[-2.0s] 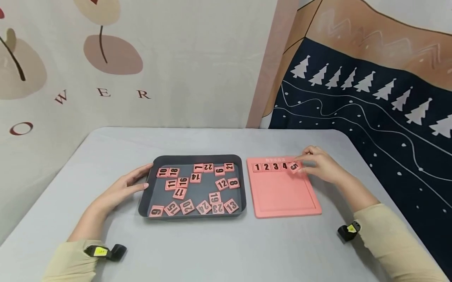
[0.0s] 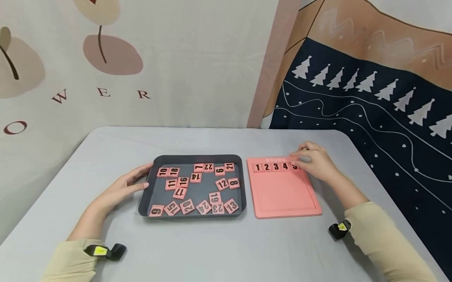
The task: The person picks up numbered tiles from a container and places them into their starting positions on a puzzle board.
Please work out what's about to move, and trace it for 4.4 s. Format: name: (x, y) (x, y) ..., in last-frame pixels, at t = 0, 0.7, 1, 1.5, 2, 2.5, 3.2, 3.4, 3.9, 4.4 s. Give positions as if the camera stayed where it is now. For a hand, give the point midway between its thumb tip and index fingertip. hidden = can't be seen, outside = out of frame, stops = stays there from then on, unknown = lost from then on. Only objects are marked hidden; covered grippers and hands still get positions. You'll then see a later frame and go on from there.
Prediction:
pink number 6 tile: (156, 211) (156, 211) (156, 211) (156, 211) (156, 211) (156, 211) (158, 207) (160, 204) (175, 206) (216, 199)
right hand: (286, 160) (239, 171) (215, 181) (174, 200) (155, 208) (151, 210) (154, 209) (156, 206) (172, 207) (211, 201)

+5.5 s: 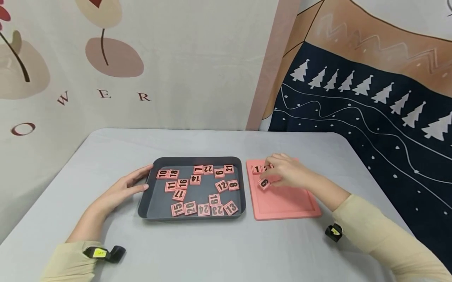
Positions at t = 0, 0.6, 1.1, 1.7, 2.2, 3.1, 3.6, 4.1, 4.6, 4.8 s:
pink number 6 tile: (264, 184) (261, 180) (259, 178) stops
right hand: (260, 183) (255, 181) (256, 177) (254, 179) (242, 178) (206, 178) (193, 173) (191, 171) (195, 174) (196, 173)

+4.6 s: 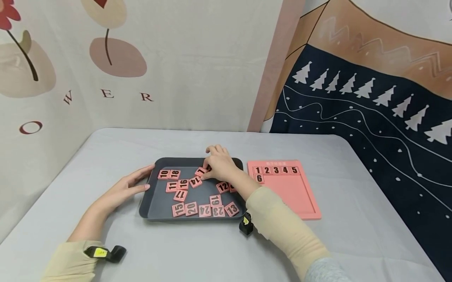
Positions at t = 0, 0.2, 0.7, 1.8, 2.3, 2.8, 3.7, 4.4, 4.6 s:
pink number 7 tile: (201, 172) (201, 171) (208, 169) (259, 172) (270, 177) stops
right hand: (197, 175) (198, 174) (204, 172) (255, 176) (266, 182) (265, 185) (251, 181) (227, 190) (226, 190)

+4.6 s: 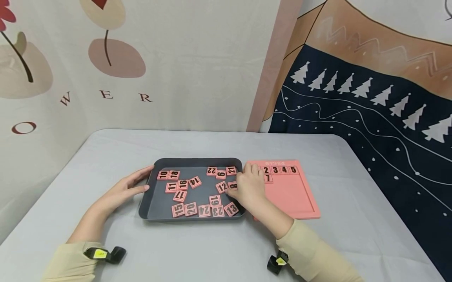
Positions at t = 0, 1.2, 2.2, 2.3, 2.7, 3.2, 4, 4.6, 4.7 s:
pink number 8 tile: (233, 186) (234, 189) (265, 178) (272, 176) (278, 178) stops
right hand: (226, 191) (226, 193) (259, 179) (267, 178) (272, 180) (273, 179) (270, 174) (223, 176) (218, 178)

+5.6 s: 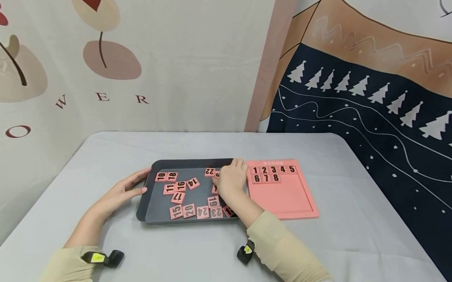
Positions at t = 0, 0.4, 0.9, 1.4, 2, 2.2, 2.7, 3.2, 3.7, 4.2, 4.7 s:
pink number 9 tile: (218, 174) (219, 176) (226, 176) (248, 180) (273, 177) (280, 177) (287, 178) stops
right hand: (212, 181) (213, 183) (224, 182) (245, 183) (271, 179) (277, 178) (285, 179) (282, 178) (273, 174) (247, 178) (204, 185)

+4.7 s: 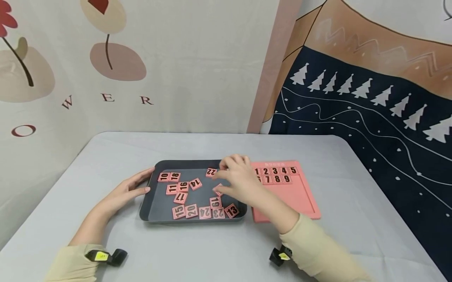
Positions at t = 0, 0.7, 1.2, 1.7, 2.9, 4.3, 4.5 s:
pink number 10 tile: (164, 177) (164, 177) (164, 177) (164, 176) (191, 170) (286, 171) (292, 172)
right hand: (206, 186) (163, 181) (156, 178) (158, 177) (186, 175) (282, 176) (288, 176)

